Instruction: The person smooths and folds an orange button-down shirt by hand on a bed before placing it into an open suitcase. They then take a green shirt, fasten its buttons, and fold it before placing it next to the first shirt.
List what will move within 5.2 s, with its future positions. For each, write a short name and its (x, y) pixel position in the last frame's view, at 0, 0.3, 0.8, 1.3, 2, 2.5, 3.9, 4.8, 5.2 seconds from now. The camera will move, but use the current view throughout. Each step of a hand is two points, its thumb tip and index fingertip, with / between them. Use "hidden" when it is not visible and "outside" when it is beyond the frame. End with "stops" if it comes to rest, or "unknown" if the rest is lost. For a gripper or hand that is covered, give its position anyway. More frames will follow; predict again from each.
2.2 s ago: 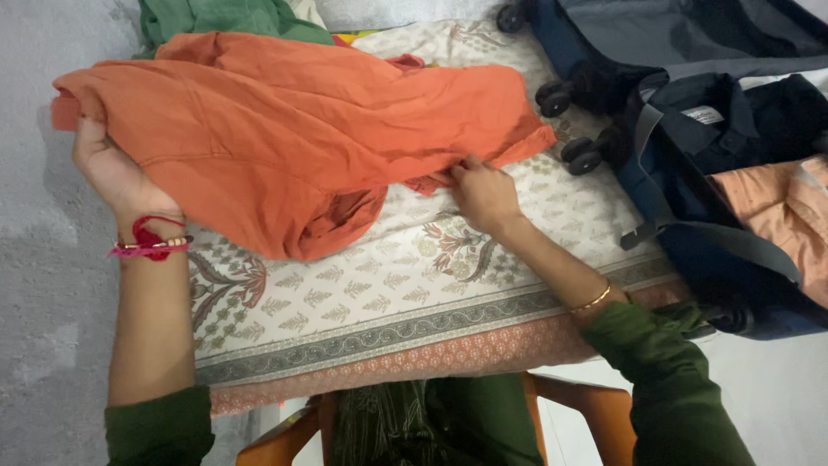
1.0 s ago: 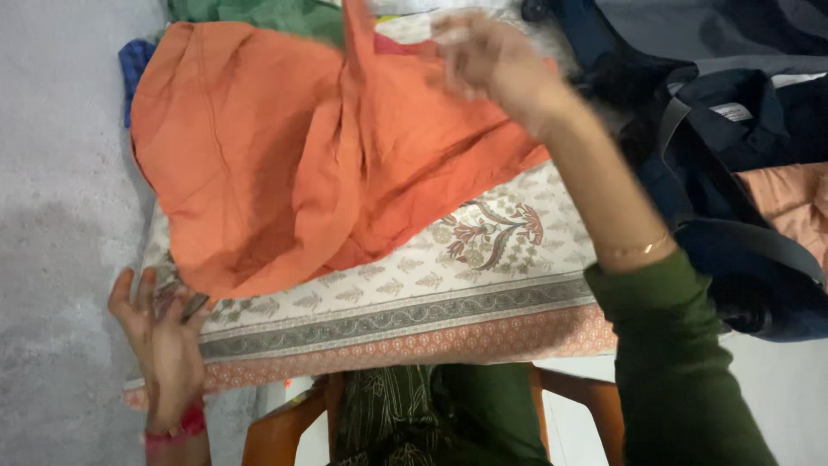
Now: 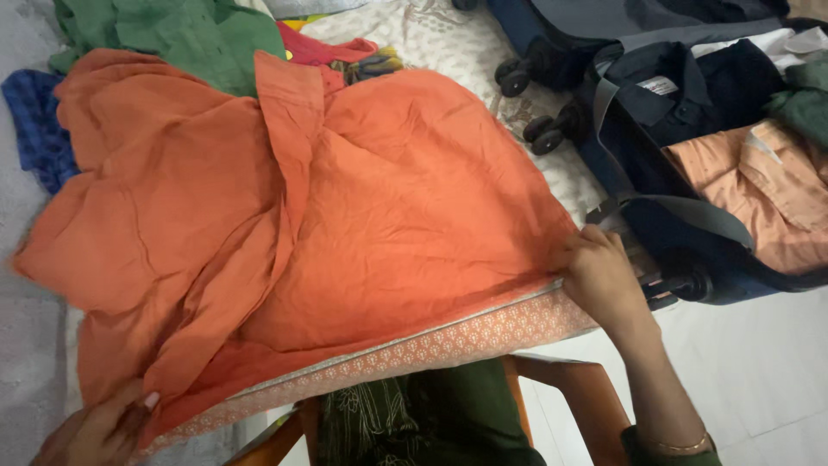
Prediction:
orange button-down shirt: (310, 227) (308, 233) (319, 239) (342, 219) (326, 220) (308, 207) (307, 209) (305, 223) (292, 193)
left hand: (153, 403)/(147, 390) (225, 292)/(203, 254) (322, 182)/(333, 157) (269, 117)/(249, 73) (239, 77)/(226, 77) (348, 121)/(347, 85) (377, 323)/(396, 276) (259, 378)/(266, 348) (225, 272)/(205, 232)
right hand: (574, 273)/(556, 269) (540, 200)/(519, 192) (421, 73)/(410, 68) (453, 54)/(456, 58) (465, 79)/(468, 84) (397, 101)/(402, 85) (531, 280)/(510, 244) (599, 275)/(568, 256) (545, 160)/(534, 145)

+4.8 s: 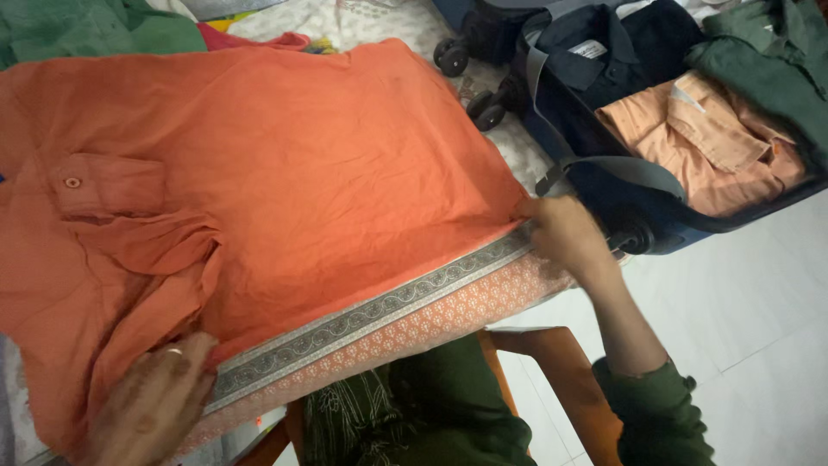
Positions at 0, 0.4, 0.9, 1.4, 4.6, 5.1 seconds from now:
orange button-down shirt: (233, 207) (214, 177) (215, 187) (202, 181) (200, 182) (230, 171)
left hand: (206, 374)/(210, 343) (148, 268)/(117, 228) (263, 307)/(261, 258) (195, 316)/(259, 255) (134, 246)/(85, 229) (141, 310)/(120, 269)
right hand: (542, 228)/(512, 213) (483, 121)/(470, 106) (483, 192)/(466, 148) (485, 169)/(464, 141) outside (425, 78)/(411, 87)

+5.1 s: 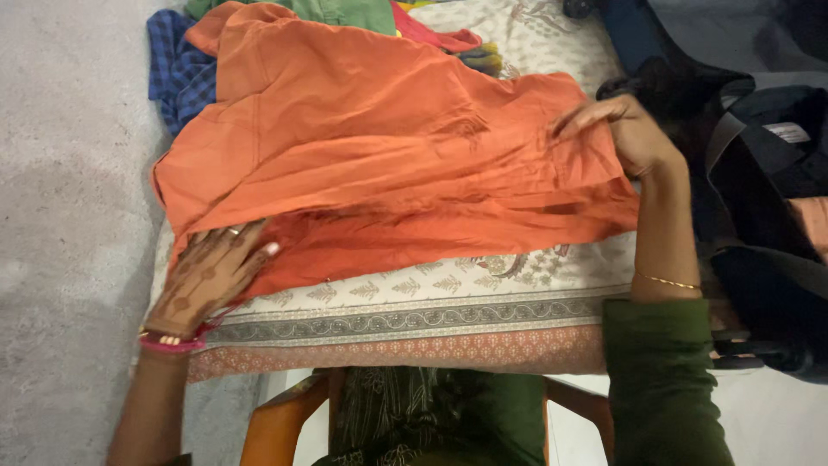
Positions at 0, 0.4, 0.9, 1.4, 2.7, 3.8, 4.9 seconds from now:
orange button-down shirt: (375, 162) (374, 163) (377, 166) (378, 170) (394, 216) (380, 218) (380, 225)
left hand: (267, 257)/(263, 217) (249, 274)/(253, 252) (250, 312)/(275, 238) (224, 294)/(271, 248) (371, 245)/(389, 199) (476, 201)/(473, 153) (430, 138)/(425, 107)
right hand: (581, 123)/(564, 128) (547, 173)/(529, 157) (569, 261)/(535, 208) (580, 235)/(546, 196) (580, 198)/(569, 172) (606, 108)/(619, 100) (567, 141)/(566, 108)

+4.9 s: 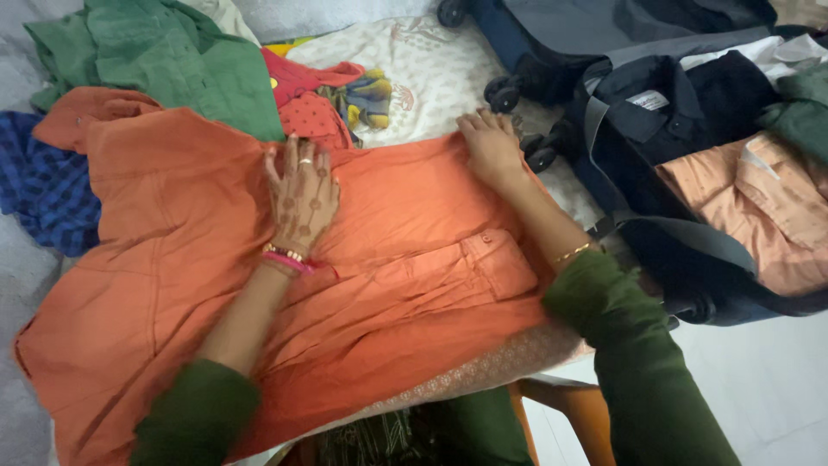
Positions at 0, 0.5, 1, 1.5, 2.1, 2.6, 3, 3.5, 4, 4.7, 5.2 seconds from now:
orange button-down shirt: (304, 278) (306, 272) (310, 270) (304, 282) (312, 305) (315, 291) (315, 288) (320, 305) (333, 302) (345, 312) (351, 309)
left hand: (335, 180)/(322, 149) (294, 182)/(290, 156) (258, 180)/(246, 156) (257, 198)/(257, 196) (297, 281)/(303, 264) (343, 214)/(329, 202) (339, 219)/(326, 209) (361, 252)/(374, 216) (304, 279)/(304, 261) (178, 320)/(174, 295) (140, 221)/(155, 215)
right hand: (472, 153)/(463, 122) (511, 146)/(503, 132) (524, 113)/(519, 105) (533, 133)/(524, 133) (536, 178)/(527, 170) (505, 171)/(505, 163) (532, 135)/(536, 132) (440, 195)/(452, 161) (408, 190)/(411, 169) (118, 109)/(123, 120) (160, 282)/(132, 272)

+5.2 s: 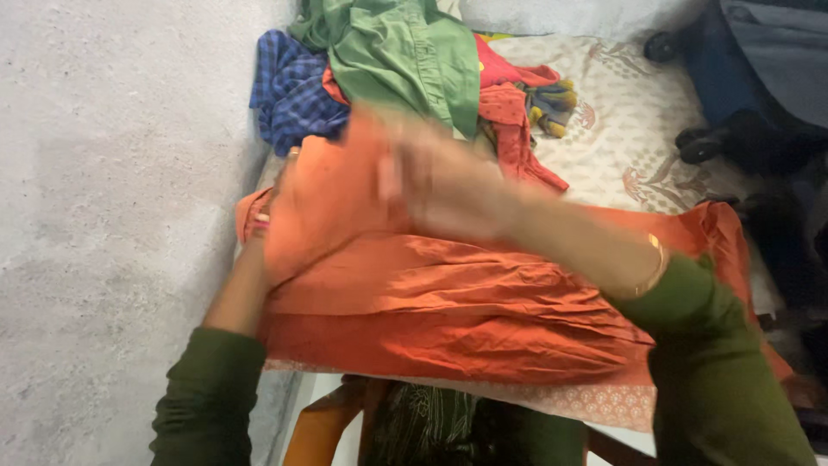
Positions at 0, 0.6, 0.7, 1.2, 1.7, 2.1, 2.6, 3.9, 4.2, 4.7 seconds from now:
orange button-down shirt: (485, 285) (476, 268) (479, 271) (480, 270) (479, 274) (475, 278) (471, 294) (477, 272) stops
left hand: (328, 152)/(336, 152) (304, 152)/(298, 139) (299, 149)/(297, 137) (314, 159)/(312, 146) (320, 196)/(340, 185) (280, 282)/(324, 278) (280, 291)/(270, 276) (359, 181)/(345, 186) (355, 179)/(348, 184) (357, 175)/(344, 175)
right hand: (393, 196)/(374, 181) (383, 299)/(385, 263) (381, 292)/(377, 237) (390, 292)/(383, 223) (407, 338)/(381, 311) (417, 330)/(384, 302) (560, 184)/(543, 147) (555, 280)/(546, 257) (399, 294)/(373, 270) (383, 322)/(373, 306)

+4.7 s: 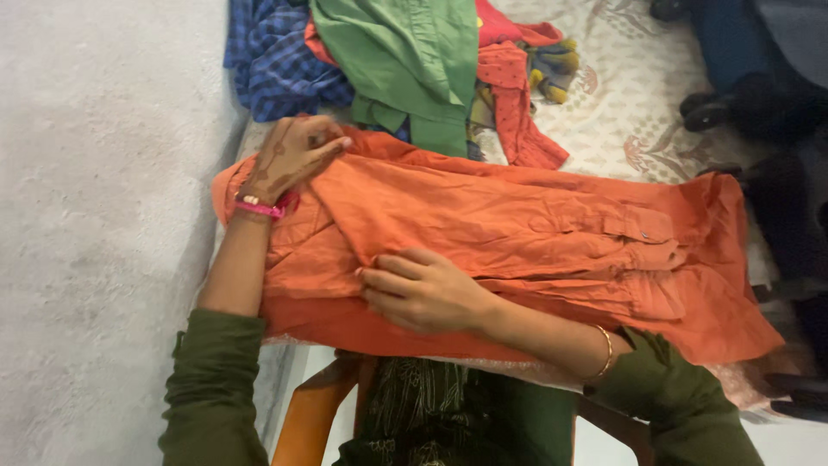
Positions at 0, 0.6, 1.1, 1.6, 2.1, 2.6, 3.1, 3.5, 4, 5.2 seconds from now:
orange button-down shirt: (479, 246) (448, 252) (457, 258) (466, 248) (460, 244) (452, 246) (439, 246) (428, 243) (386, 236) (388, 238)
left hand: (348, 145)/(334, 144) (391, 215)/(407, 167) (449, 242)/(481, 199) (628, 279)/(622, 221) (625, 281)/(617, 223) (626, 282)/(617, 225) (626, 281)/(615, 224) (630, 265)/(618, 215) (494, 235)/(519, 217) (462, 220)/(438, 178)
right hand: (380, 306)/(369, 289) (592, 244)/(609, 204) (677, 314)/(680, 291) (693, 388)/(695, 359) (675, 363)/(697, 336) (652, 339)/(665, 313) (631, 303)/(660, 270) (636, 249)/(647, 212) (538, 239)/(534, 199) (505, 273)/(510, 225)

